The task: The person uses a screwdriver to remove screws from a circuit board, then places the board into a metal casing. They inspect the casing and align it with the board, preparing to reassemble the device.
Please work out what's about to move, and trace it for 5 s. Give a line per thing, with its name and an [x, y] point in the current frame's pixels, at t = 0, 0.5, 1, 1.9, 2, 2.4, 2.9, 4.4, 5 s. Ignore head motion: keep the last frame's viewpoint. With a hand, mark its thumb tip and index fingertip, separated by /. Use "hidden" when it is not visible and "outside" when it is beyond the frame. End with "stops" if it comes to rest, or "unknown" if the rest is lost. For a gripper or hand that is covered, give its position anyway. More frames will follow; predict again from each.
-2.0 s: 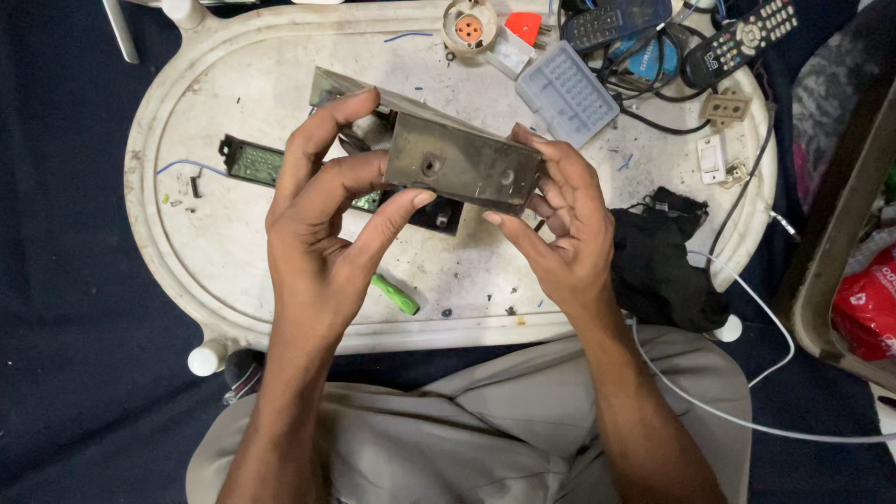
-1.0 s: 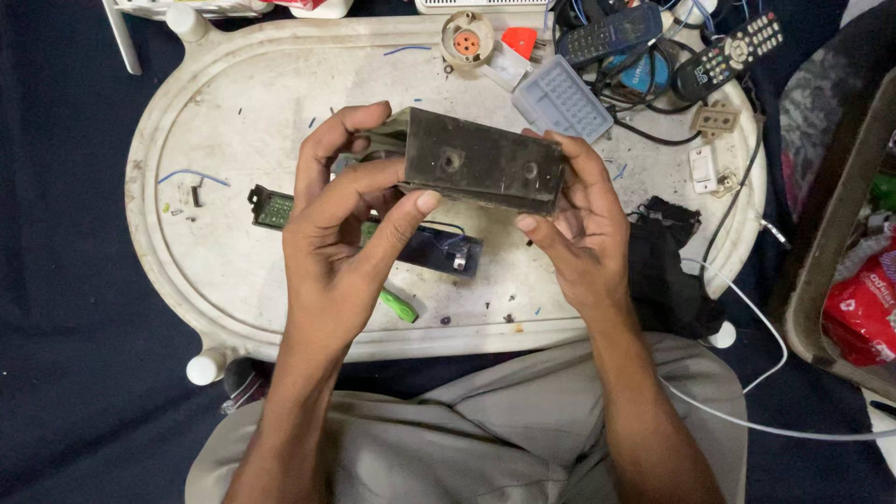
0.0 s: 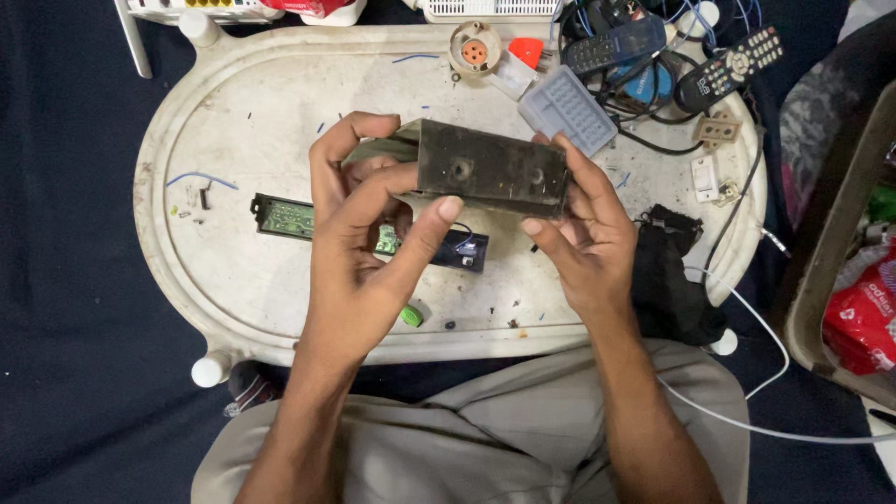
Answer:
grey metal casing: [484, 169] [497, 166] [488, 153] [450, 159] [447, 159] [447, 161] [450, 160] [440, 195] [459, 219]
black front panel with green circuit board: [372, 234] [382, 244] [397, 236] [347, 225] [343, 229] [306, 174] [315, 171] [322, 198] [337, 185]
left hand: [450, 213]/[442, 179] [473, 224]/[393, 140] [395, 192]/[363, 113] [381, 161]/[364, 122] [389, 162]/[362, 120] [394, 171]/[357, 131] [448, 195]/[341, 91] [465, 227]/[405, 156] [468, 265]/[448, 181]
right hand: [525, 225]/[564, 144] [547, 215]/[580, 138] [564, 197]/[595, 129] [504, 223]/[549, 142] [503, 226]/[550, 146] [505, 225]/[550, 147] [509, 219]/[543, 150] [500, 242]/[516, 170] [502, 267]/[521, 160]

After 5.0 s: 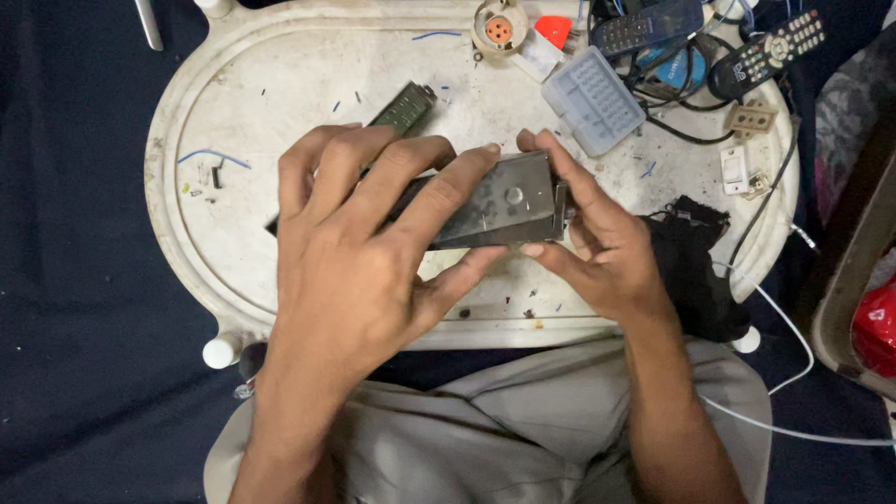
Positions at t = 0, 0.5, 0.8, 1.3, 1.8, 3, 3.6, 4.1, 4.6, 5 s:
grey metal casing: [483, 203] [495, 210] [469, 215] [469, 217] [466, 213] [470, 205] stops
black front panel with green circuit board: [354, 162] [358, 146] [352, 171] [353, 160] [354, 156] [358, 148] [369, 160] [379, 161] [366, 162] [369, 168]
left hand: [494, 252]/[479, 161] [505, 251]/[509, 158] [498, 268]/[504, 158] [514, 264]/[507, 175] [514, 253]/[507, 169] [505, 256]/[490, 180] [523, 255]/[495, 174] [520, 245]/[494, 158] [502, 253]/[489, 172] [461, 239]/[379, 170]
right hand: [522, 254]/[548, 142] [530, 257]/[548, 164] [528, 270]/[533, 176] [524, 269]/[531, 180] [523, 265]/[532, 179] [520, 264]/[528, 177] [523, 267]/[533, 173] [520, 270]/[529, 174] [521, 261]/[535, 168] [538, 236]/[559, 150]

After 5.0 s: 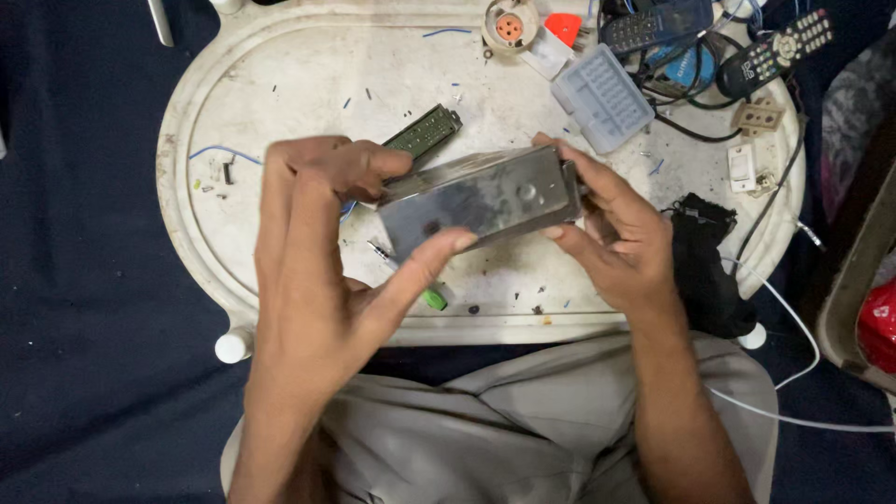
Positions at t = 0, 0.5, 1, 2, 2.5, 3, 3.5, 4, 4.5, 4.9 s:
grey metal casing: [479, 200] [525, 165] [481, 160] [474, 166] [483, 174] [509, 189] [520, 179] [513, 186] [521, 189] [533, 188]
black front panel with green circuit board: [371, 165] [371, 156] [383, 153] [386, 152] [342, 125] [396, 146] [427, 142] [434, 140] [429, 135] [424, 161]
left hand: [465, 237]/[381, 168] [457, 221]/[438, 189] [402, 185]/[390, 159] [398, 175]/[403, 172] [418, 204]/[422, 160] [431, 207]/[446, 173] [477, 233]/[470, 169] [469, 238]/[462, 175] [472, 227]/[465, 181] [480, 251]/[466, 186]
right hand: [541, 233]/[562, 146] [579, 203]/[611, 123] [556, 215]/[579, 147] [546, 221]/[571, 163] [535, 222]/[563, 153] [555, 258]/[585, 129] [558, 257]/[602, 129] [556, 260]/[597, 121] [557, 239]/[592, 143] [584, 230]/[601, 143]

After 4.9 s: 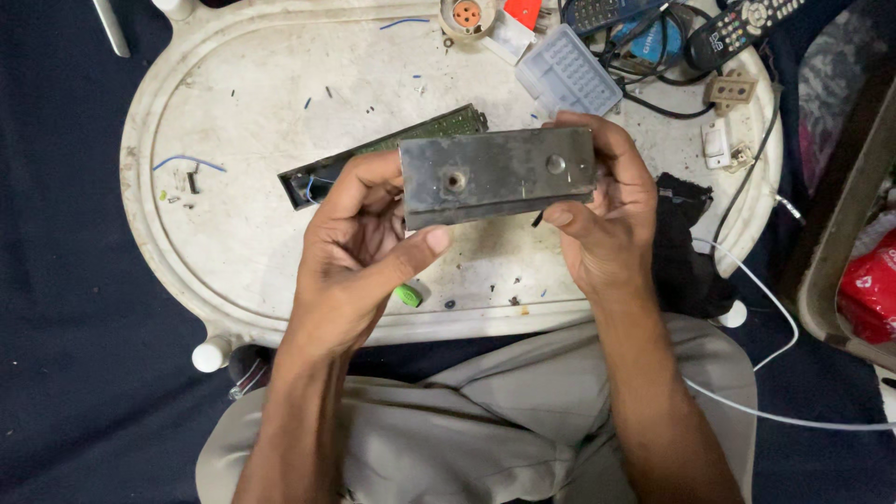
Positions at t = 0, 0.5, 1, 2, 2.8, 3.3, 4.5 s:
grey metal casing: [497, 176] [494, 167] [495, 183] [454, 146] [461, 144] [469, 142] [480, 161]
black front panel with green circuit board: [384, 155] [399, 137] [390, 149] [373, 131] [369, 132] [370, 129] [382, 129]
left hand: [444, 244]/[425, 179] [436, 218]/[339, 108] [449, 231]/[408, 130] [372, 177]/[348, 146] [371, 171]/[350, 143] [380, 169]/[359, 144] [387, 179]/[378, 153]
right hand: [551, 217]/[569, 127] [547, 227]/[574, 132] [526, 220]/[559, 132] [500, 197]/[560, 115] [512, 188]/[572, 116] [523, 186]/[582, 115] [531, 200]/[597, 135]

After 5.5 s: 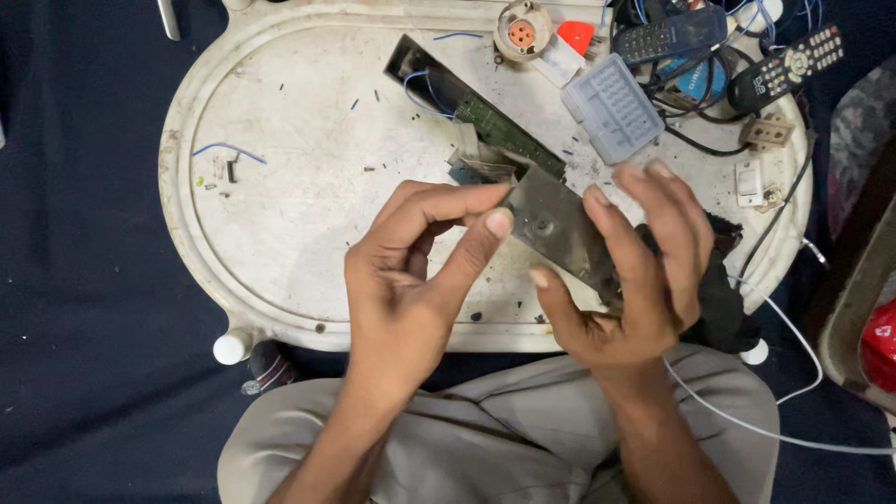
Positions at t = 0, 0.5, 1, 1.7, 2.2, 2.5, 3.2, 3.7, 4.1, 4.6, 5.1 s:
grey metal casing: [557, 231] [588, 248] [592, 247] [600, 247] [595, 245] [592, 245] [589, 245] stops
black front panel with green circuit board: [473, 113] [488, 107] [485, 112] [494, 107] [498, 108] [495, 112] [497, 112] [491, 116] [494, 109] stops
left hand: [501, 227]/[501, 194] [529, 248]/[528, 216] [536, 263]/[542, 217] [545, 257]/[542, 224] [548, 252]/[541, 234] [546, 259]/[540, 227] [541, 258]/[541, 234] [539, 256]/[541, 236] [531, 261]/[541, 231] [545, 253]/[549, 230] [543, 255]/[553, 224]
right hand: [533, 260]/[597, 201] [545, 256]/[609, 197] [555, 257]/[620, 196] [554, 257]/[628, 202] [550, 257]/[622, 195] [555, 264]/[624, 199] [548, 266]/[613, 198] [546, 265]/[612, 197] [538, 270]/[602, 205] [545, 264]/[613, 200] [544, 264]/[614, 199]

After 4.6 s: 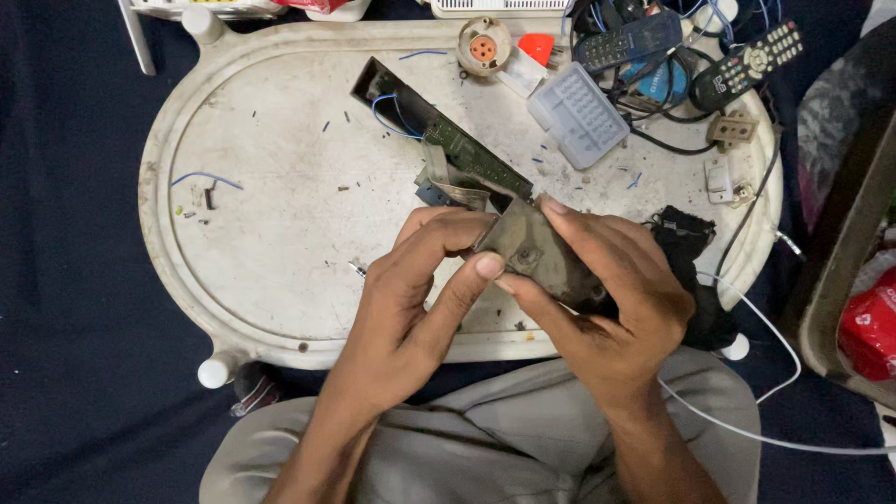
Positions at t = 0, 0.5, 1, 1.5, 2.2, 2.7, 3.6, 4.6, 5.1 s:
grey metal casing: [539, 255] [537, 255] [541, 255] [541, 252] [535, 256] [529, 258] [536, 268] [554, 290] [538, 293]
black front panel with green circuit board: [442, 130] [440, 131] [436, 133] [434, 133] [441, 133] [445, 130] [414, 134] [455, 142] [489, 143]
left hand: [497, 265]/[502, 242] [495, 267]/[504, 236] [499, 302]/[505, 229] [501, 279]/[494, 234] [490, 266]/[495, 240] [487, 261]/[487, 248] [507, 294]/[504, 253] [516, 306]/[518, 267] [507, 302]/[519, 272]
right hand: [506, 275]/[559, 209] [504, 275]/[559, 209] [512, 271]/[563, 207] [510, 273]/[567, 205] [502, 275]/[558, 212] [499, 277]/[551, 213] [511, 289]/[559, 220] [514, 301]/[539, 225] [495, 313]/[538, 233]

